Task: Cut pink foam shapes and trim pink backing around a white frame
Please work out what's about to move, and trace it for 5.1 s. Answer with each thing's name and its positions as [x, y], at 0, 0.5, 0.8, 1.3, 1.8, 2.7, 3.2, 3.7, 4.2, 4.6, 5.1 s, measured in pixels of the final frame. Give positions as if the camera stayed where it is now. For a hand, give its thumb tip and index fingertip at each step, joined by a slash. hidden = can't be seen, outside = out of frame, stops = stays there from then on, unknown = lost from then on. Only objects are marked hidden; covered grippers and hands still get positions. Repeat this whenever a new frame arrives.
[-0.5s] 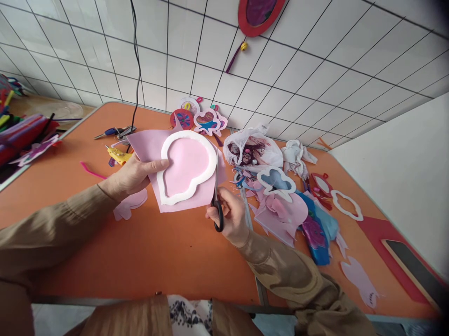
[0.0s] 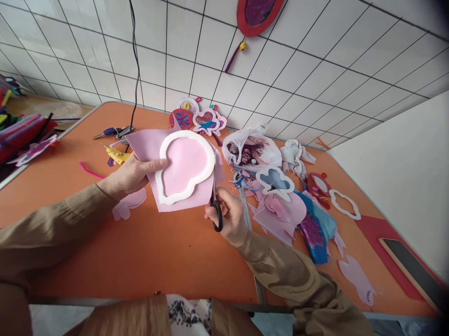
left hand: [172, 159]/[173, 138] [174, 161]/[176, 144] [172, 163]/[173, 144] [173, 164]/[174, 147] [173, 162]/[175, 145] [173, 164]/[177, 147] [172, 164]/[177, 147] [173, 166]/[176, 146] [169, 167]/[173, 148] [168, 164]/[169, 147] [167, 163]/[168, 148]
right hand: [201, 209]/[207, 204] [201, 212]/[206, 206] [202, 210]/[208, 205] [203, 211]/[208, 205] [202, 208]/[209, 205] [203, 218]/[207, 209] [203, 215]/[210, 208] [204, 222]/[208, 211] [202, 216]/[209, 209] stops

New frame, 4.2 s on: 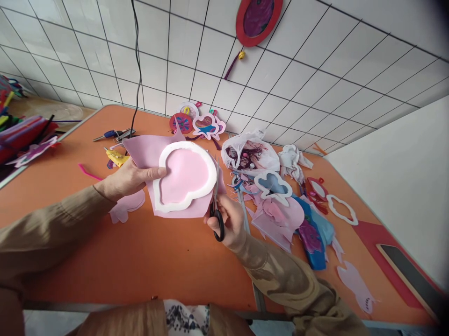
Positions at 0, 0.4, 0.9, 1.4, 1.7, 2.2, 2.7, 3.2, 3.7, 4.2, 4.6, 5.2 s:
pink foam sheet with white frame: [183, 175] [179, 174] [177, 172] [176, 173] [177, 172] [176, 173] [181, 183] [181, 183] [181, 183] [179, 176] [164, 146] [176, 161]
black-handled scissors: [215, 208] [214, 206] [212, 205] [212, 208] [212, 207] [211, 209] [214, 212] [216, 212] [217, 211] [215, 210] [204, 202] [204, 208]
left hand: [169, 170]/[173, 151] [167, 167]/[169, 151] [167, 166]/[168, 151] [166, 166]/[170, 139] [166, 166]/[171, 142] [165, 166]/[171, 147] [169, 174]/[177, 156] [170, 173]/[177, 158] [170, 173]/[178, 157] [167, 168]/[174, 150] [151, 142]/[156, 133] [160, 154]/[163, 133]
right hand: [200, 220]/[208, 213] [199, 221]/[205, 208] [198, 221]/[204, 209] [201, 223]/[203, 209] [197, 222]/[203, 210] [196, 226]/[202, 210] [211, 231]/[202, 217] [216, 232]/[206, 217] [216, 230]/[205, 217] [214, 227]/[202, 212] [193, 218]/[204, 201] [211, 210]/[204, 206]

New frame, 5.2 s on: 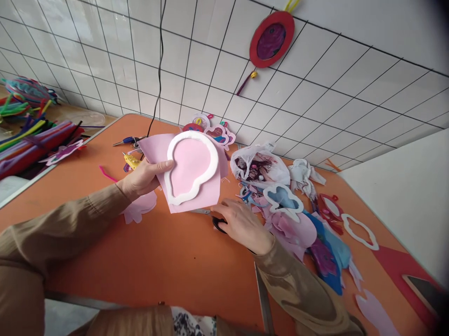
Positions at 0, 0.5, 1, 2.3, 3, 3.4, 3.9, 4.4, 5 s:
pink foam sheet with white frame: [190, 168] [194, 181] [204, 184] [206, 188] [206, 188] [205, 189] [203, 186] [206, 192] [206, 194]
black-handled scissors: [213, 216] [219, 231] [217, 225] stops
left hand: [178, 161]/[180, 141] [182, 173]/[189, 152] [194, 178]/[192, 160] [200, 187]/[198, 167] [197, 187]/[196, 171] [198, 187]/[197, 167] [195, 180]/[196, 162] [196, 185]/[197, 169] [199, 188]/[198, 177]
right hand: [219, 219]/[212, 214] [219, 226]/[218, 229] [246, 185]/[244, 187] [233, 189]/[236, 196] [233, 189]/[236, 198] [233, 189]/[236, 196] [251, 181]/[241, 168] [256, 180]/[236, 197] [225, 192]/[230, 188]

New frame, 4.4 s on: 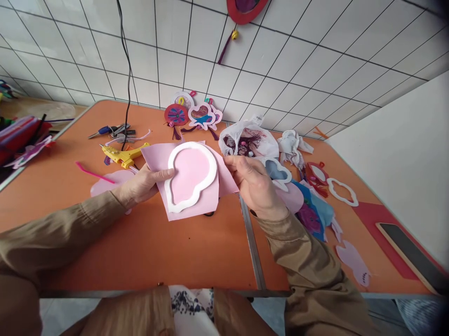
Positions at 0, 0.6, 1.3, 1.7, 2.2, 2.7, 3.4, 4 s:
pink foam sheet with white frame: [190, 175] [192, 178] [196, 176] [195, 176] [193, 180] [191, 181] [190, 182] [189, 185]
left hand: [179, 169]/[181, 153] [184, 172]/[183, 161] [185, 177]/[181, 163] [183, 176]/[182, 160] [183, 173]/[182, 153] [182, 173]/[182, 153] [180, 174]/[183, 157] [179, 177]/[184, 160]
right hand: [236, 154]/[220, 176] [210, 173]/[216, 168] [219, 174]/[226, 175] [220, 175]/[225, 175] [221, 172]/[224, 180] [226, 168]/[226, 182] [211, 185]/[225, 189] [219, 174]/[242, 192]

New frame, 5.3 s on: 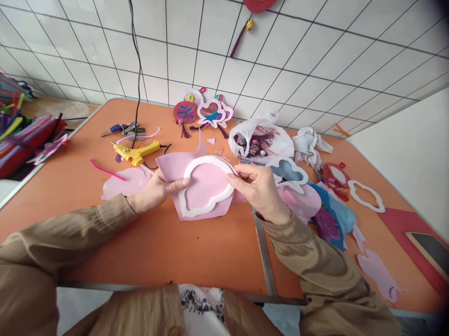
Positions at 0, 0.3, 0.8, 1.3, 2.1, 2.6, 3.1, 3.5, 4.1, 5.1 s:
pink foam sheet with white frame: [204, 186] [204, 185] [204, 186] [202, 186] [201, 186] [191, 178] [179, 184] [170, 178] [171, 176] [183, 187]
black-handled scissors: [215, 213] [215, 213] [215, 213] [215, 213] [215, 213] [215, 213] [216, 208] [217, 201] [219, 182] [217, 177]
left hand: [193, 180]/[192, 171] [193, 178]/[191, 172] [194, 177]/[190, 170] [194, 176]/[191, 168] [190, 176]/[187, 167] [184, 167]/[179, 151] [168, 175]/[163, 159] [159, 167]/[155, 156] [161, 167]/[158, 156] [171, 173]/[168, 159]
right hand: [226, 175]/[248, 185] [225, 175]/[248, 186] [225, 175]/[247, 186] [223, 176]/[246, 186] [221, 175]/[239, 186] [225, 175]/[224, 179] [220, 205]/[216, 200] unknown

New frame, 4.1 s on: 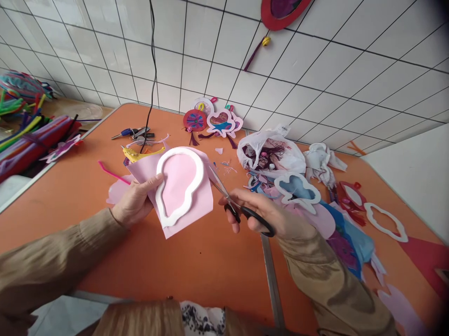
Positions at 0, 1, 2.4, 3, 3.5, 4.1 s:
pink foam sheet with white frame: [177, 185] [189, 197] [188, 199] stops
black-handled scissors: [234, 203] [232, 198] [239, 206] [243, 209] [245, 208] [239, 210]
left hand: [169, 175]/[166, 163] [179, 183]/[176, 167] [177, 186]/[176, 165] [177, 186]/[178, 166] [178, 189]/[179, 167] [180, 189]/[178, 168]
right hand: [248, 223]/[220, 205] [233, 215]/[220, 206] [229, 224]/[237, 223] [237, 224]/[237, 222] [243, 235]/[240, 221] [235, 231]/[234, 221]

